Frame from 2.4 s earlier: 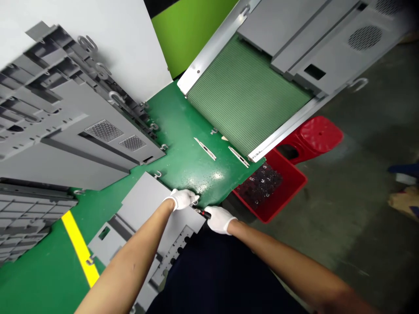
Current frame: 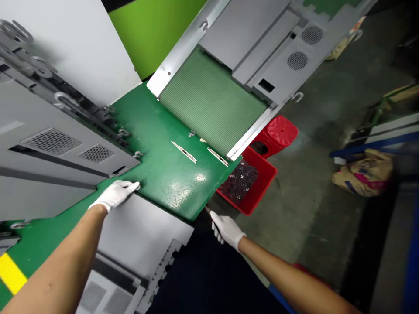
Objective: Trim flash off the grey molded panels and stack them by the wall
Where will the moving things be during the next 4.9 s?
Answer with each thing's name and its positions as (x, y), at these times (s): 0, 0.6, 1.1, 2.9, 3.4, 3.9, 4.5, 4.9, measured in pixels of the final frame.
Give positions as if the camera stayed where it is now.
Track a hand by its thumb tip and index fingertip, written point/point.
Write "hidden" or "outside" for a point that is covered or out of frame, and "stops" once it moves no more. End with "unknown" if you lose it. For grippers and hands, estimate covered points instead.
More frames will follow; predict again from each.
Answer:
grey molded panel: (128, 257) (132, 265) (128, 268) hidden hidden hidden (139, 253) (143, 253)
black and red side cutters: (209, 211) (160, 201) (155, 201) (212, 208) (208, 198) (196, 213) (194, 211) (193, 210)
left hand: (142, 184)/(136, 192) (159, 186)/(157, 193) (157, 190)/(156, 193) unknown
right hand: (212, 211)/(213, 228) (159, 202)/(170, 212) (155, 202)/(165, 211) (214, 209)/(215, 225) (207, 198)/(210, 213) (198, 215)/(208, 222) (192, 215)/(202, 217) (194, 216)/(201, 214)

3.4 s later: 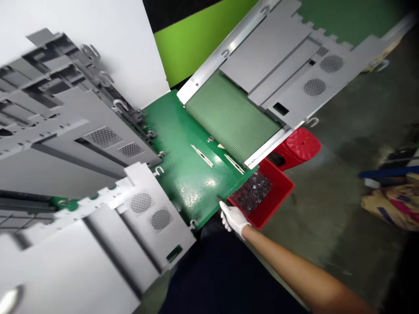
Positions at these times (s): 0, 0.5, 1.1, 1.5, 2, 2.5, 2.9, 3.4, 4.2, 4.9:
grey molded panel: hidden hidden (158, 240) (160, 241) (160, 244) (159, 243) (158, 231) (145, 239) (154, 249) (154, 247)
black and red side cutters: (221, 201) (208, 215) (202, 214) (201, 213) (202, 213) (200, 213) (210, 211) (211, 213) (169, 193) (170, 191)
right hand: (220, 201)/(222, 216) (211, 216)/(219, 225) (205, 215)/(213, 220) (206, 217)/(212, 216) (205, 214)/(212, 220) (203, 218)/(209, 218) (216, 211)/(223, 219) (222, 211)/(224, 224) (170, 191)/(177, 200) (170, 189)/(178, 197)

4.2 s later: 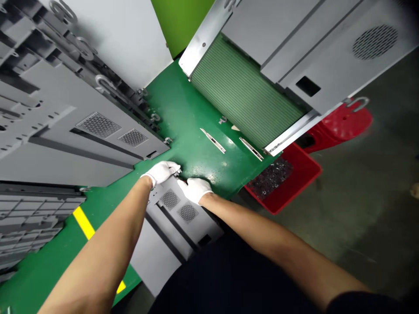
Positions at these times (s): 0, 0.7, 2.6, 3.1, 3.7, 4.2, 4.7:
grey molded panel: (167, 235) (166, 234) (139, 264) outside outside (118, 298) (101, 306)
black and red side cutters: (180, 179) (182, 177) hidden (215, 181) stops
slim cream trimming knife: (213, 140) (213, 140) hidden (207, 229) (43, 256) outside outside
left hand: (183, 168)/(180, 173) (182, 166)/(180, 171) outside outside outside outside outside

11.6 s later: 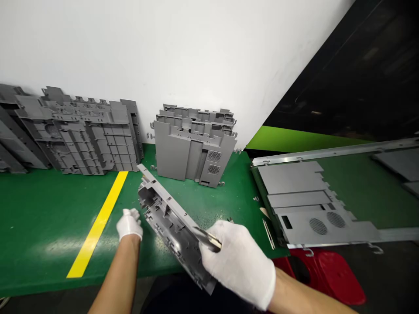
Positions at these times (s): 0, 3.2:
grey molded panel: (175, 229) (168, 265)
slim cream trimming knife: (209, 239) (210, 295)
left hand: (132, 197)/(149, 198) (147, 170)/(140, 177)
right hand: (211, 237)/(217, 253) (197, 301)/(221, 307)

